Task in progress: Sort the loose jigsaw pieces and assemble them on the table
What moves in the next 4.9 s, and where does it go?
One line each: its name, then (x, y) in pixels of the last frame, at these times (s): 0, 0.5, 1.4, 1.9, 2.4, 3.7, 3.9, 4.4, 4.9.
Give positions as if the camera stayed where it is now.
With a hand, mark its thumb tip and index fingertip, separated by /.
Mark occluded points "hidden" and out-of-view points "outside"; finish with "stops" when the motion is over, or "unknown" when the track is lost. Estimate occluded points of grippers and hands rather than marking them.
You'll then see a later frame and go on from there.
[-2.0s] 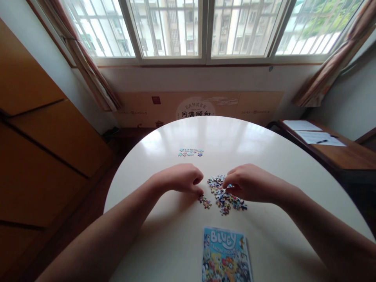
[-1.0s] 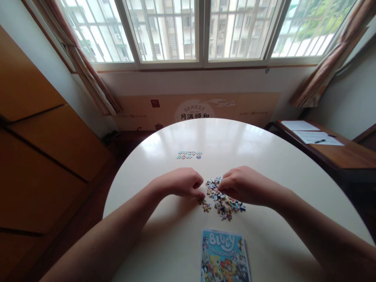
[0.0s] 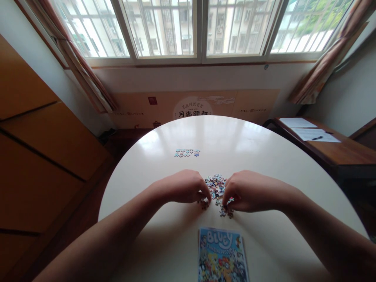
greenish jigsaw piece: hidden hidden hidden (220, 207) (217, 222) (189, 166) stops
left hand: (202, 197)/(213, 205) (206, 200)/(220, 208) (210, 199)/(209, 202) (212, 206)/(217, 210) (206, 214)/(206, 222) (185, 163)/(190, 165) (184, 173)/(188, 171) (181, 169)/(185, 156) (179, 169)/(185, 157)
right hand: (234, 204)/(224, 214) (236, 208)/(226, 216) (233, 154)/(230, 154) (232, 152)/(230, 152) (230, 155)/(227, 155) (228, 156)/(226, 157) stops

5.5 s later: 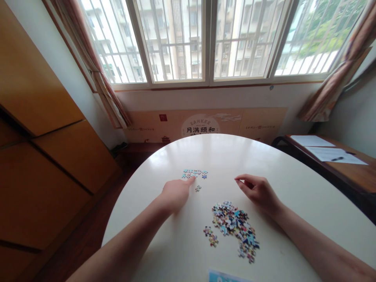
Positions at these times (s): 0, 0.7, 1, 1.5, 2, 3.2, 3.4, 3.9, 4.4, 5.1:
greenish jigsaw piece: (198, 189) (198, 189) (199, 188) (200, 178) stops
left hand: (183, 193)/(193, 178) (181, 193)/(195, 179) (181, 201)/(199, 190) (187, 194)/(198, 179) (192, 194)/(198, 181) (195, 192)/(199, 179) (195, 192)/(199, 179) (206, 187)/(205, 176) (206, 187)/(204, 179) (205, 194)/(205, 189)

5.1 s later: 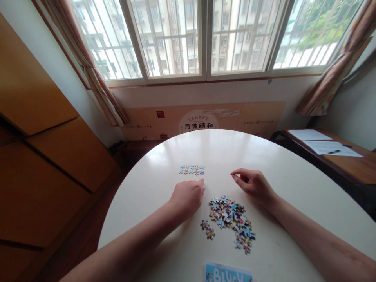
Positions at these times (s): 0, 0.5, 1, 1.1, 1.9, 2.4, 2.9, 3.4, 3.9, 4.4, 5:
bright blue jigsaw piece: hidden hidden hidden hidden hidden hidden (236, 204) (236, 192) (233, 191) stops
multicolored jigsaw piece: hidden hidden hidden hidden hidden hidden hidden hidden (213, 201) (192, 189) (187, 188)
left hand: (202, 189)/(202, 184) (205, 184)/(202, 172) (207, 183)/(202, 172) (207, 183)/(202, 172) (208, 193)/(213, 190) (212, 199)/(221, 199) (210, 200)/(216, 202) (210, 204)/(216, 204) (208, 202)/(211, 199) (188, 188)/(194, 188) (182, 192)/(187, 190)
right hand: (234, 177)/(232, 178) (233, 178)/(232, 179) (233, 178)/(231, 178) (233, 178)/(231, 178) (239, 202)/(232, 203) (239, 209)/(233, 209) (238, 205)/(235, 206) (236, 192)/(236, 193) (235, 186)/(232, 185) stops

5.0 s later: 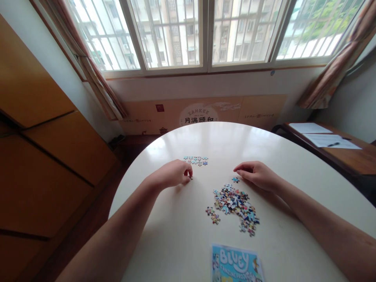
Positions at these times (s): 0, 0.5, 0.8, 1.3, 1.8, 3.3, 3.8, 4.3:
multicolored jigsaw piece: (190, 178) (183, 173) (183, 173) (183, 169) stops
pale blue jigsaw piece: hidden hidden hidden hidden hidden hidden (216, 192) (210, 185)
left hand: (185, 181)/(190, 180) (178, 168)/(177, 169) (184, 169)/(176, 155) (182, 167)/(175, 153) (181, 164)/(176, 153) (182, 163)/(175, 152) (212, 189)/(217, 192) (204, 186)/(210, 186)

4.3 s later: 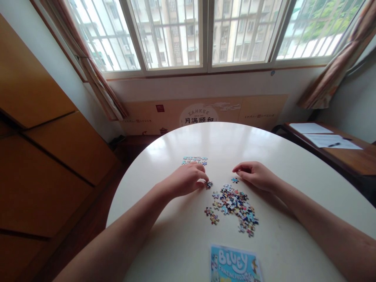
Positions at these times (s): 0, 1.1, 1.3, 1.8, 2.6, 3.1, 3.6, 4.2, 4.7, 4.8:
pale blue jigsaw piece: (209, 185) (210, 191) (209, 189) (203, 184) (215, 184) (222, 176) stops
blue and purple jigsaw piece: hidden hidden hidden hidden hidden hidden (216, 195) (202, 175) (204, 170) (205, 169)
left hand: (204, 186)/(210, 187) (205, 190)/(210, 193) (205, 189)/(213, 192) (198, 182)/(202, 184) (210, 185)/(212, 185) (207, 189)/(212, 193) (211, 195)/(218, 197) (200, 174)/(204, 176) (201, 170)/(202, 172) (202, 169)/(203, 172)

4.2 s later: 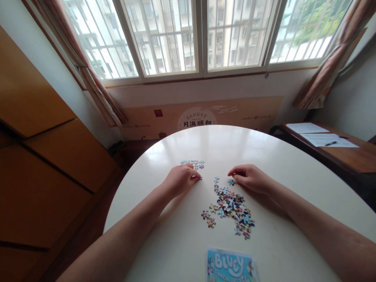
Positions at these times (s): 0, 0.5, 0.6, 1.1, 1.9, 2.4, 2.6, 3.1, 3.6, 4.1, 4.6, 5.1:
small patterned jigsaw piece: hidden hidden hidden hidden hidden hidden (219, 192) (220, 182) (216, 186) (194, 181) (193, 181) (194, 175)
left hand: (197, 178)/(202, 180) (198, 174)/(200, 176) (199, 173)/(200, 175) (199, 173)/(200, 175) (204, 178)/(207, 179) (209, 190)/(215, 193) (209, 190)/(216, 193) (212, 184)/(215, 184) (219, 184)/(214, 194) (192, 179)/(187, 185) (190, 181)/(193, 183) (192, 175)/(194, 177)
right hand: (235, 178)/(229, 178) (235, 177)/(229, 178) (235, 177)/(229, 178) (235, 177)/(229, 178) (235, 178)/(228, 179) (223, 192)/(222, 191) (223, 192)/(221, 190) (223, 184)/(222, 181) (218, 188)/(216, 181) (232, 173)/(225, 171) (234, 171)/(228, 172) (234, 172)/(228, 172)

